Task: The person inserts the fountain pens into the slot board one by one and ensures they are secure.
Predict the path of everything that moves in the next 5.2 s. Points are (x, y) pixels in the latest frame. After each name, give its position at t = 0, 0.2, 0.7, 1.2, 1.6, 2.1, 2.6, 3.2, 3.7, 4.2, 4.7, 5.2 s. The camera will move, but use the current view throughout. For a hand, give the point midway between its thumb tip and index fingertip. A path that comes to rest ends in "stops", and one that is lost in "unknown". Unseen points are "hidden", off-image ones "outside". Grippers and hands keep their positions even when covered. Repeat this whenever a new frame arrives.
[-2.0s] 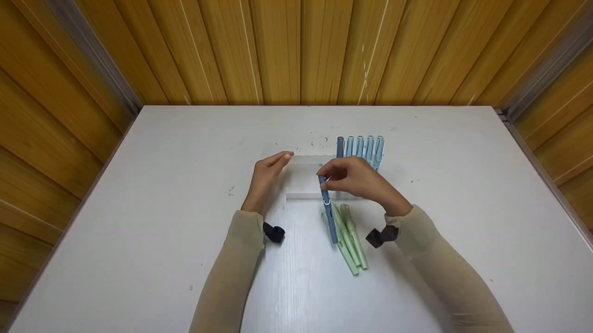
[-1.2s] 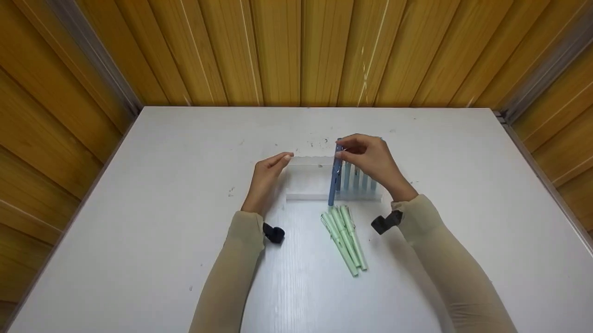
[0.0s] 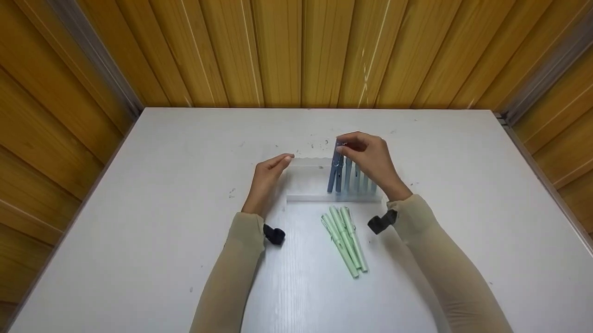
right hand: (342, 147) (341, 148) (337, 151) (336, 151) (336, 150) (335, 148) (337, 148) (338, 177) (345, 201) (349, 215) (347, 218) (344, 223)

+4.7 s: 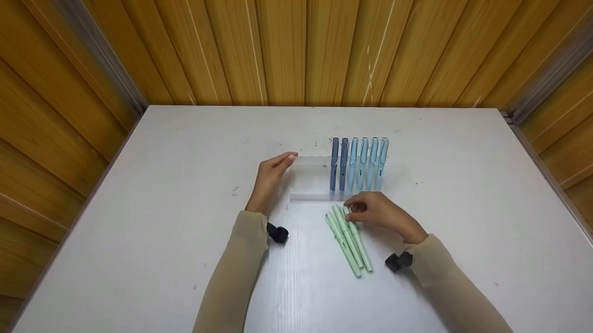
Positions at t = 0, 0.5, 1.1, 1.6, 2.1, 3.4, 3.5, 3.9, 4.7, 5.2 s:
light green fountain pen: (359, 240) (364, 241) (364, 239) (365, 235) (360, 226) (336, 175) (334, 172) (330, 163) (327, 166) (327, 168)
right hand: (350, 217) (348, 222) (350, 217) (351, 211) (351, 201) (343, 149) (343, 146) (339, 143) (333, 148) (333, 150)

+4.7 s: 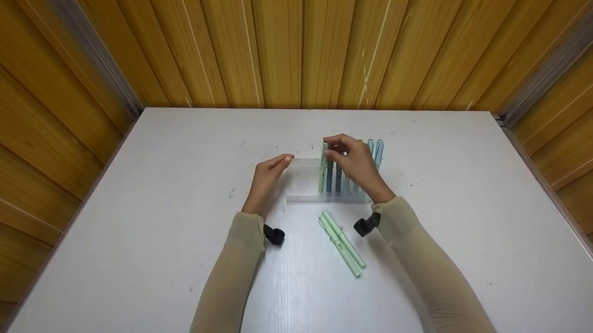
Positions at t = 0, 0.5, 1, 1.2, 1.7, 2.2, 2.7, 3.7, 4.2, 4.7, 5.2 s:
right hand: (329, 150) (329, 152) (327, 152) (327, 152) (325, 150) (325, 149) (326, 147) (333, 187) (338, 212) (336, 219) (333, 221)

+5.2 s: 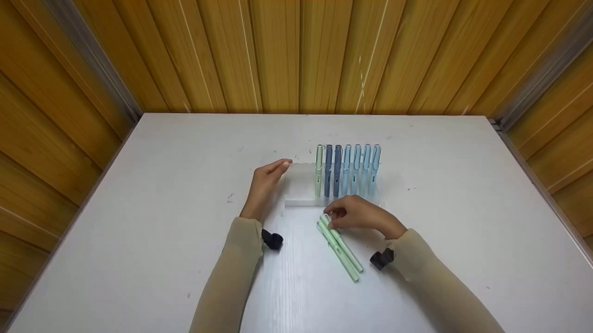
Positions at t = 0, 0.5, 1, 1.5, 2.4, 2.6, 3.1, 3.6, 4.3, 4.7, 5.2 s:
light green fountain pen: (343, 243) (341, 244) (341, 244) (341, 245) (345, 244) (346, 244) (345, 242) (345, 236) (339, 219) (333, 206) (322, 188)
right hand: (331, 225) (329, 227) (328, 227) (326, 227) (328, 229) (328, 228) (328, 226) (329, 217) (328, 197) (325, 183) (324, 165)

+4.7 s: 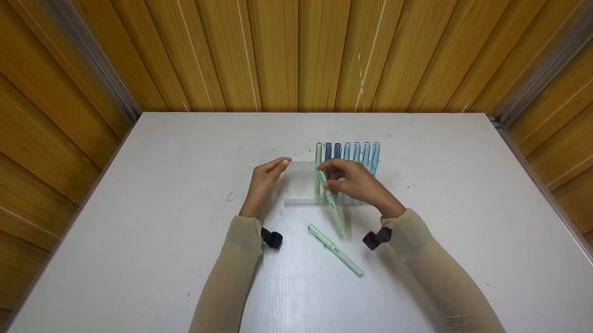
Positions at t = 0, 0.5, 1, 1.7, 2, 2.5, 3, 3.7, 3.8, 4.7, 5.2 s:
light green fountain pen: (333, 203) (322, 186) (317, 175) (313, 168) stops
right hand: (325, 181) (323, 162) (323, 152) (321, 148) (319, 149) (315, 154) (315, 156) (312, 157) (311, 156) (312, 153) (314, 151)

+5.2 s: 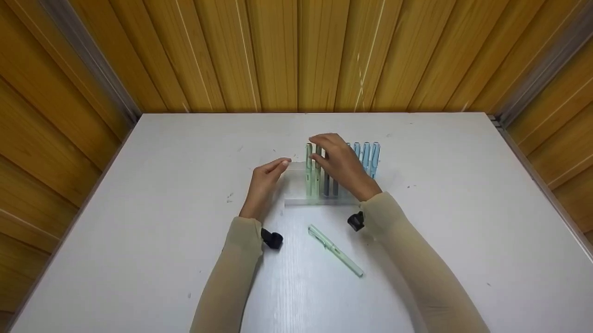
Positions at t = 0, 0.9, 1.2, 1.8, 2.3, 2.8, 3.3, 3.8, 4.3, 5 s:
light green fountain pen: (335, 251) (335, 251) (335, 251) (335, 251) (336, 252) (335, 252) (333, 250) (329, 242) (322, 229) (310, 195)
right hand: (315, 151) (313, 201) (315, 217) (318, 234) (316, 240) (318, 239) (316, 234) (314, 224) (311, 207) (308, 172)

